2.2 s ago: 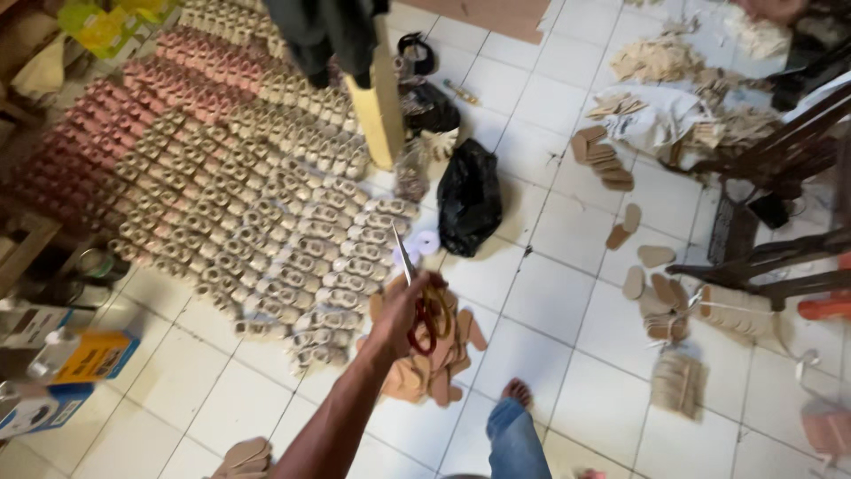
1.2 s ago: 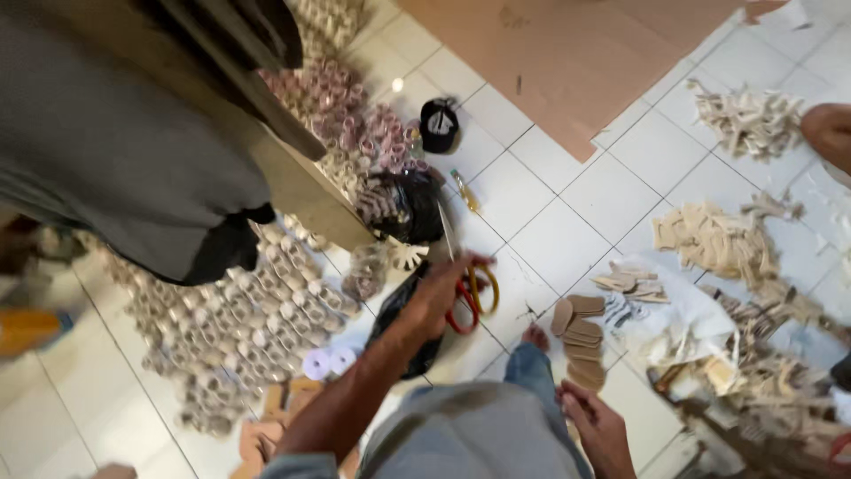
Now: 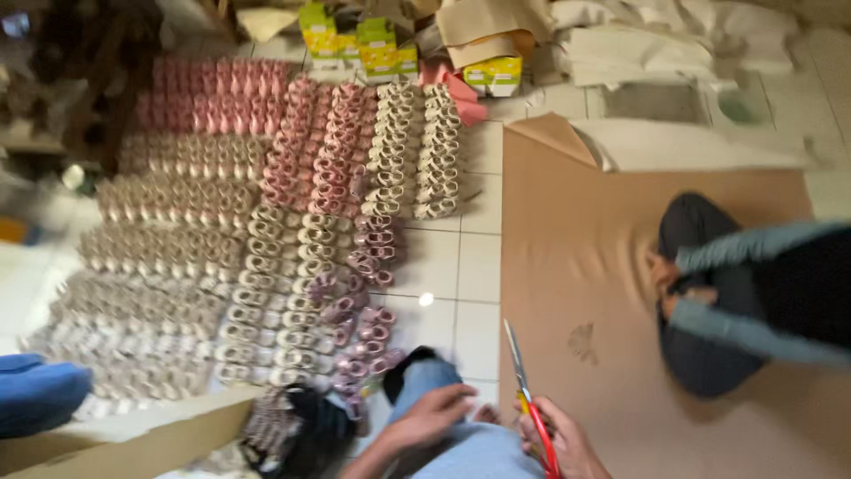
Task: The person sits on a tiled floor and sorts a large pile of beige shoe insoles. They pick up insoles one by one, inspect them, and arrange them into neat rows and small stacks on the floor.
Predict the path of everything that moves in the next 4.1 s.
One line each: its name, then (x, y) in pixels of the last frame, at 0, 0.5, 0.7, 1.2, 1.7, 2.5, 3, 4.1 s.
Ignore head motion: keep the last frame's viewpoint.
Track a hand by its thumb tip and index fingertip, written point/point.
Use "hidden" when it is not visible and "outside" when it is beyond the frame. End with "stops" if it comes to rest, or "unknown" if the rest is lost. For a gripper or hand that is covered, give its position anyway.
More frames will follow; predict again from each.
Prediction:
red and yellow scissors: (532, 412) (503, 173) (507, 112) (465, 34) outside hidden hidden (516, 244)
plastic-wrapped black roll of twine: hidden hidden hidden hidden outside outside outside (451, 224)
left hand: (474, 402)/(476, 397) (502, 154)/(516, 167) (496, 101)/(512, 109) (454, 20)/(463, 26) outside outside outside/(367, 1) (496, 228)/(497, 233)
right hand: (526, 420)/(520, 410) (503, 174)/(507, 160) (514, 115)/(513, 101) (495, 16)/(490, 15) outside outside outside (471, 199)/(457, 231)

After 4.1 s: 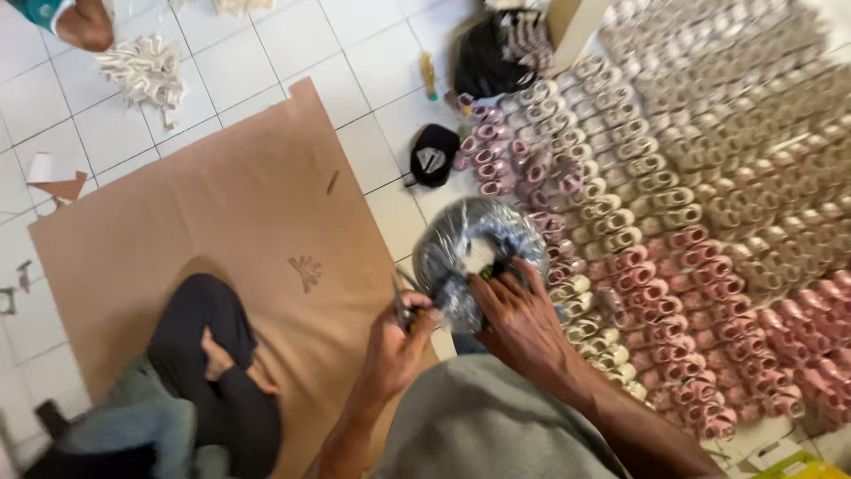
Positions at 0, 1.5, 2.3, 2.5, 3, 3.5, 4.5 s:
red and yellow scissors: (403, 309) outside outside outside outside outside outside
plastic-wrapped black roll of twine: (479, 259) outside outside outside outside outside outside
left hand: (434, 314)/(431, 312) outside outside outside outside outside outside
right hand: (482, 335)/(472, 278) outside outside outside outside outside outside

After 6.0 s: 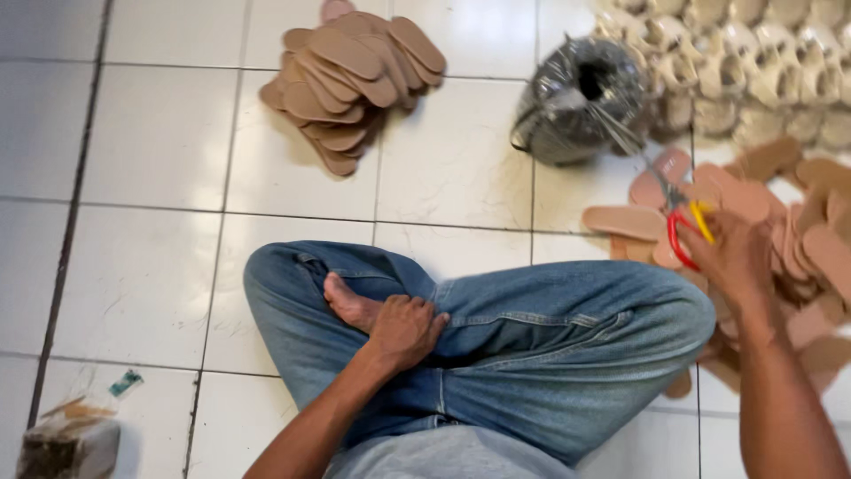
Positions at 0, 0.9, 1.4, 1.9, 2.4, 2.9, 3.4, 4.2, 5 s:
red and yellow scissors: (682, 220) (631, 198) (603, 187) stops
pile of beige insoles: (348, 82) (348, 82) (358, 89) (425, 109) stops
beige insole: (346, 52) (346, 52) (396, 94) (449, 119) (449, 119) (449, 119) (421, 188) (291, 213) hidden
beige insole: hidden hidden hidden hidden hidden hidden (448, 140) (451, 147) (287, 208)
left hand: (448, 317)/(429, 320) (323, 127)/(290, 142) (358, 101)/(308, 99) (407, 242)/(391, 233) (420, 206)/(376, 186) (423, 265)/(415, 245) (404, 208)/(397, 196) (275, 245)/(255, 237) (299, 225)/(289, 222)
right hand: (676, 222)/(699, 215) (485, 139)/(495, 114) (401, 94)/(418, 65) (467, 153)/(479, 143) (585, 172)/(584, 170) (486, 166)/(497, 150) (427, 197)/(430, 192) (451, 184)/(462, 180) (311, 224)/(313, 210)

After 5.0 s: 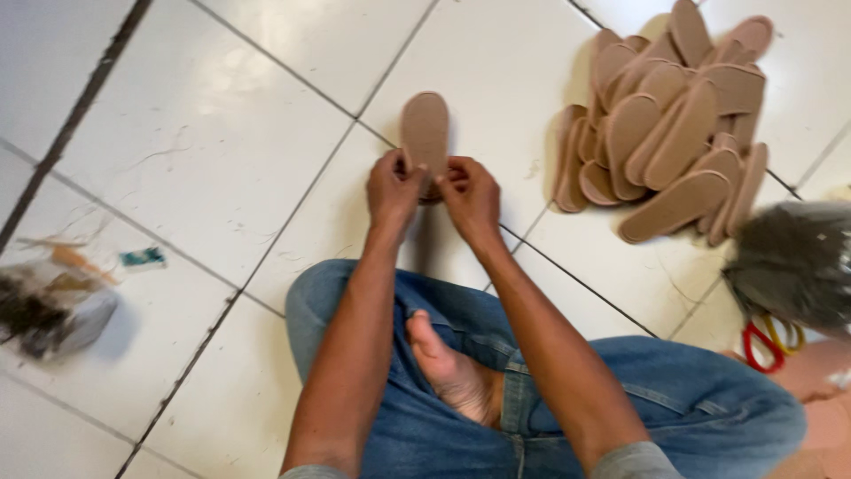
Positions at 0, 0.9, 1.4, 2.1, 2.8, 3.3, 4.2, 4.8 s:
beige insole: (425, 141) (419, 109) (419, 109) (419, 109) hidden hidden hidden hidden
beige insole: hidden (677, 210) (541, 168) (443, 116) (418, 97) (407, 103) stops
beige insole: hidden hidden hidden hidden hidden hidden (561, 236) (512, 91)
beige insole: hidden hidden hidden hidden hidden hidden (504, 134) (327, 164)
left hand: (423, 165)/(412, 151) (446, 151)/(396, 90) (443, 155)/(385, 102) (402, 147)/(386, 121) (415, 136)/(389, 105) (405, 144)/(364, 106) (524, 214)/(526, 181) (357, 222)/(394, 196)
right hand: (437, 173)/(447, 156) (643, 221)/(653, 224) (542, 194)/(549, 188) (458, 145)/(464, 137) (427, 135)/(439, 114) (609, 166)/(692, 104) (544, 260)/(578, 214) (524, 125)/(525, 109)

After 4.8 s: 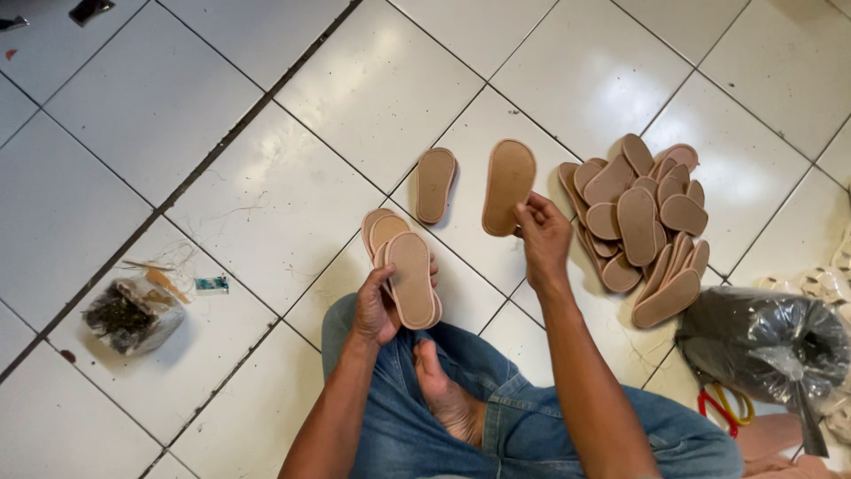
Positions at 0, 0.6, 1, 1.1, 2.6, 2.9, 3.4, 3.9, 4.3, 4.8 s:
beige insole: (508, 186) (487, 185) (477, 195) stops
beige insole: (411, 279) (421, 273) (426, 270) (427, 267) (542, 205) (571, 184) (546, 186) (519, 198) (520, 196) hidden
beige insole: (383, 263) (387, 260) (392, 264) (390, 263) (413, 282) (413, 281) (420, 282) (426, 284) (431, 279) (518, 194)
beige insole: (388, 234) (389, 231) (393, 230) (392, 229) (395, 233) (395, 234) (400, 236) (398, 242) (398, 241) (413, 258)
right hand: (517, 210)/(519, 199) (479, 213)/(501, 187) (467, 259)/(465, 255) (454, 287)/(452, 278) (548, 230)/(550, 228) (581, 207)/(584, 203) (558, 215)/(557, 212) (516, 244)/(519, 245) (447, 313)/(446, 303) (528, 222)/(541, 215)

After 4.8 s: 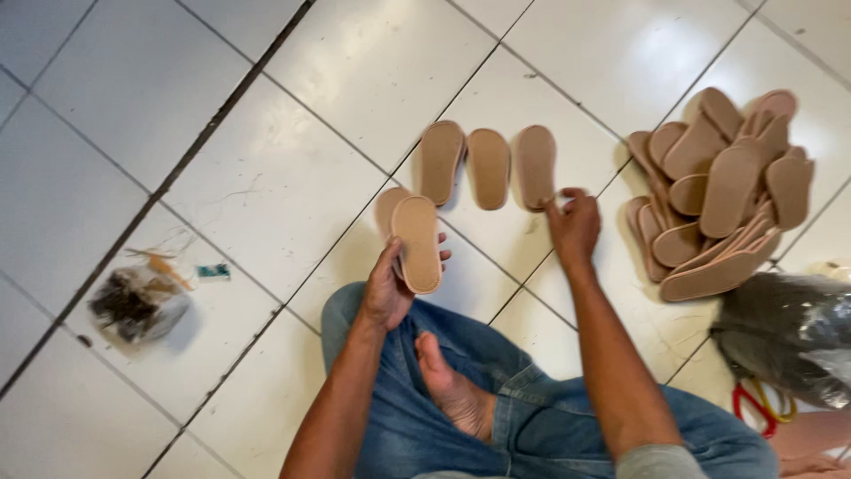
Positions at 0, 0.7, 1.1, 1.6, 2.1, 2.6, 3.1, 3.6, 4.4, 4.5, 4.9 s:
pile of beige insoles: (718, 194) (718, 194) (718, 194) (718, 194) (718, 194) (718, 194) (718, 194) (712, 196) outside outside (639, 305)
beige insole: (418, 243) (563, 263) (612, 264) (543, 173) stops
beige insole: (391, 208) (410, 235) (409, 235) (414, 241) (420, 237) (467, 259) (591, 276) (591, 276) (591, 276) (591, 276) hidden
left hand: (398, 238)/(427, 223) (412, 241)/(428, 221) (415, 243)/(431, 224) (372, 236)/(436, 233) (372, 230)/(440, 229) (456, 279)/(462, 281) (449, 289)/(453, 274) (463, 290)/(461, 270) (591, 335)/(589, 299) (596, 333)/(591, 297) (549, 261)/(560, 265)
right hand: (547, 198)/(563, 190) (592, 284)/(598, 280) (621, 288)/(628, 282) (550, 208)/(567, 194) (453, 342)/(457, 334) (480, 259)/(477, 263) (626, 256)/(645, 245) (633, 199)/(690, 149) outside outside (634, 344)/(654, 303)

